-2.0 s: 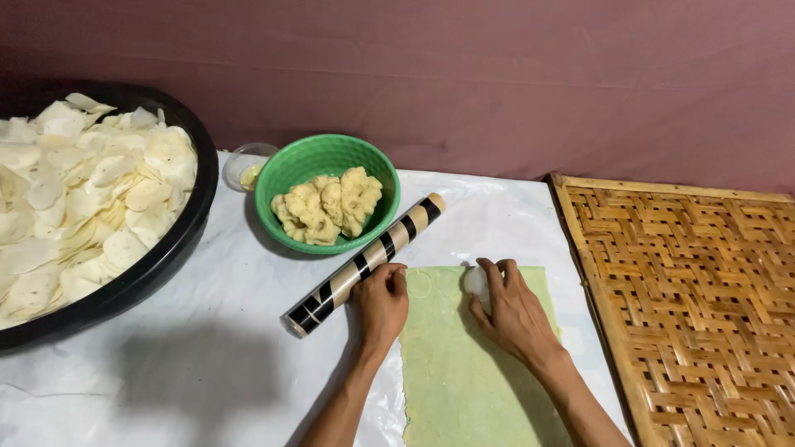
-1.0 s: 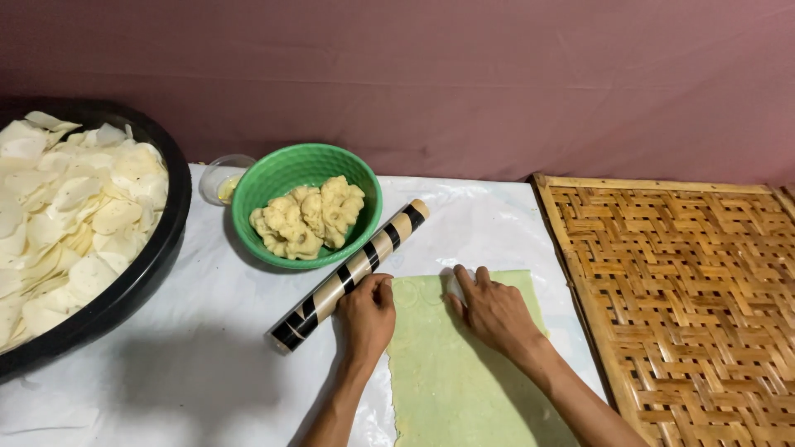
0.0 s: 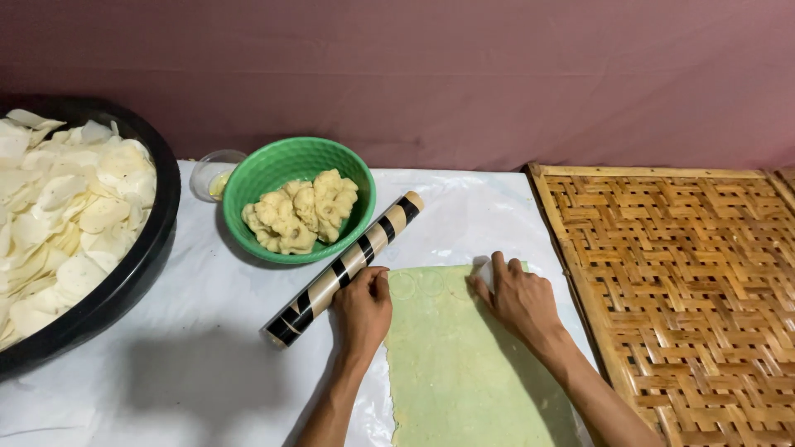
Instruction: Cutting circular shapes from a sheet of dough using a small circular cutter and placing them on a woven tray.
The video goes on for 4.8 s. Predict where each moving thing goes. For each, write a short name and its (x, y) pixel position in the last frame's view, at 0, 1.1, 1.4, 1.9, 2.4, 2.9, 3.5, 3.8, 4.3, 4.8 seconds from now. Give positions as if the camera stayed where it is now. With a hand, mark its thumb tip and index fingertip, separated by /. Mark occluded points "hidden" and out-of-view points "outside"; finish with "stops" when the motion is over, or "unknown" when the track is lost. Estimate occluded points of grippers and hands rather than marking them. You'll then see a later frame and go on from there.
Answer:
small translucent round cutter: (486, 276) (532, 278) (521, 277) (514, 276) (557, 271) (525, 310) (525, 307) (529, 306) (523, 317) (500, 307)
right hand: (477, 280)/(497, 269) (525, 292)/(538, 257) (516, 292)/(527, 268) (507, 288)/(516, 270) (546, 284)/(573, 254) (515, 325)/(531, 292) (512, 315)/(533, 300) (517, 316)/(535, 295) (513, 333)/(534, 300) (484, 313)/(513, 310)

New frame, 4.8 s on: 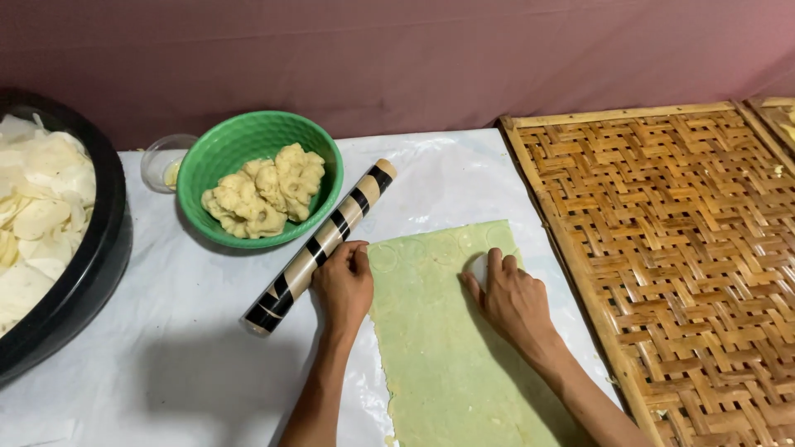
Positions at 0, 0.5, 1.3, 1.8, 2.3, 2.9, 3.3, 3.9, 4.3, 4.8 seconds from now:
small translucent round cutter: (479, 269) (480, 272) (451, 276) (451, 276) (423, 276) (420, 276) (398, 286) (389, 284) (415, 309) (389, 321)
right hand: (463, 277)/(493, 271) (468, 286)/(484, 266) (439, 286)/(462, 273) (442, 290)/(456, 267) (408, 285)/(437, 270) (410, 287)/(429, 268) (388, 300)/(406, 274) (380, 297)/(398, 272) (402, 326)/(419, 289) (370, 331)/(401, 317)

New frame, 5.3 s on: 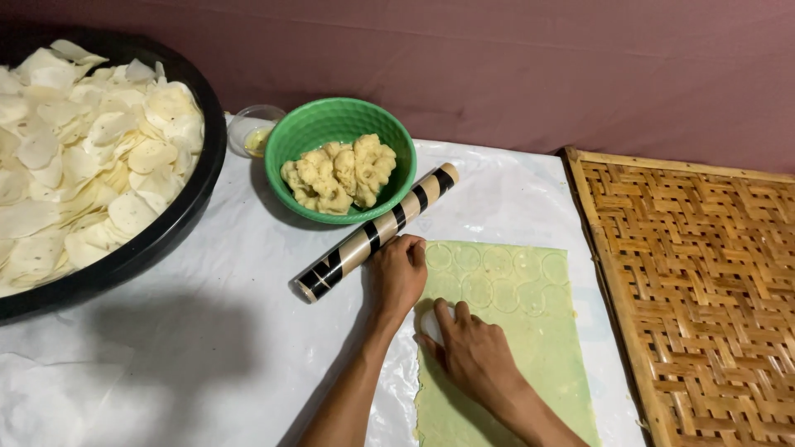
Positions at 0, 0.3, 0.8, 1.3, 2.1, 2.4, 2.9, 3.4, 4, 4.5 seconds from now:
small translucent round cutter: (432, 323) (433, 324) (477, 334) (465, 331) (517, 331) (505, 341) (504, 336) (505, 337) (539, 344) (540, 344)
right hand: (419, 334)/(441, 313) (418, 336)/(441, 309) (467, 350)/(481, 317) (455, 344)/(470, 320) (505, 339)/(519, 315) (495, 348)/(508, 323) (491, 346)/(508, 325) (489, 345)/(507, 326) (531, 352)/(546, 333) (527, 352)/(538, 331)

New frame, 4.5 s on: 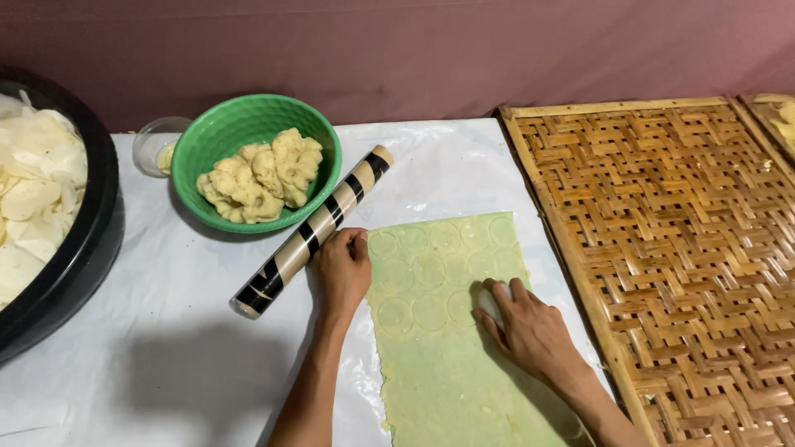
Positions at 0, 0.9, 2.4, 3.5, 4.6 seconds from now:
small translucent round cutter: (491, 302) (517, 299) (617, 351) (412, 339) (456, 324)
left hand: (360, 237)/(367, 241) (359, 237)/(367, 239) (358, 230)/(368, 227) stops
right hand: (479, 313)/(488, 290) (510, 307)/(520, 284) (613, 346)/(636, 347) (393, 348)/(431, 342) (443, 341)/(459, 306)

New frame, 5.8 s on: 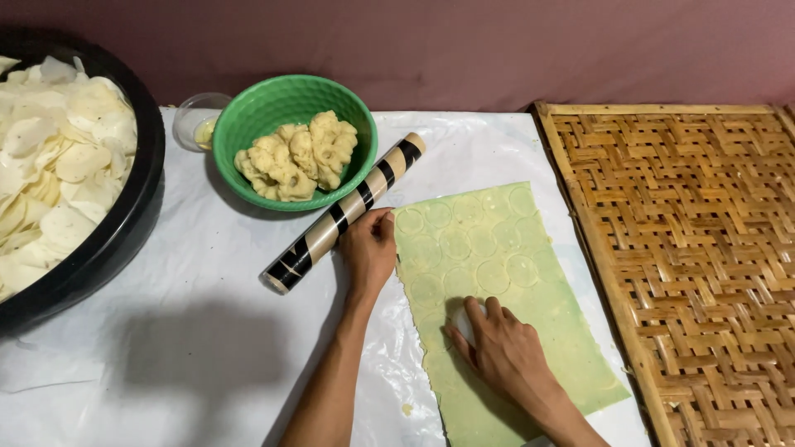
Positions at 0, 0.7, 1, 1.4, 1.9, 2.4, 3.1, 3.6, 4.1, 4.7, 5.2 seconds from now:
small translucent round cutter: (465, 322) (497, 315) (496, 316) (494, 312) (493, 314) (546, 313) (526, 310) (531, 309) (562, 303) (561, 300) (529, 384)
right hand: (447, 329)/(470, 312) (485, 326)/(504, 305) (484, 327)/(500, 303) (477, 318)/(499, 305) (477, 320)/(498, 305) (536, 325)/(548, 292) (514, 315)/(524, 304) (520, 317)/(521, 298) (550, 304)/(566, 292) (549, 307)/(556, 291) (516, 403)/(539, 367)

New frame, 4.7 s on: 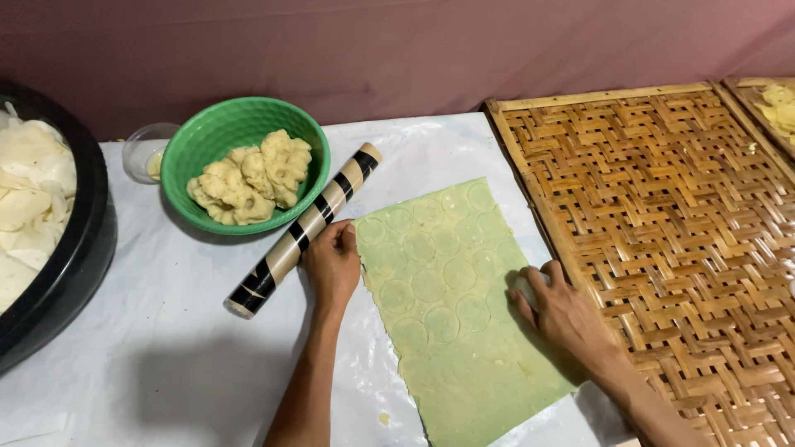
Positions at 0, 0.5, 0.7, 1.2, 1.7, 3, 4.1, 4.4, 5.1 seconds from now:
small translucent round cutter: (525, 288) (500, 375) (505, 348) (416, 332) (414, 328) (446, 325) (442, 328) (481, 311) (480, 319)
green board with thin dough sheet: (457, 302) (456, 296) (458, 286) (454, 272) stops
left hand: (349, 230)/(354, 223) (348, 227)/(350, 218) (357, 224)/(354, 212) (363, 223)/(355, 204) (363, 223)/(359, 208) (367, 225)/(357, 207) stops
right hand: (515, 297)/(521, 280) (490, 396)/(507, 357) (494, 364)/(519, 328) (409, 349)/(413, 317) (403, 344)/(408, 333) (441, 343)/(442, 308) (428, 340)/(441, 322) (473, 318)/(474, 295) (471, 335)/(477, 316)

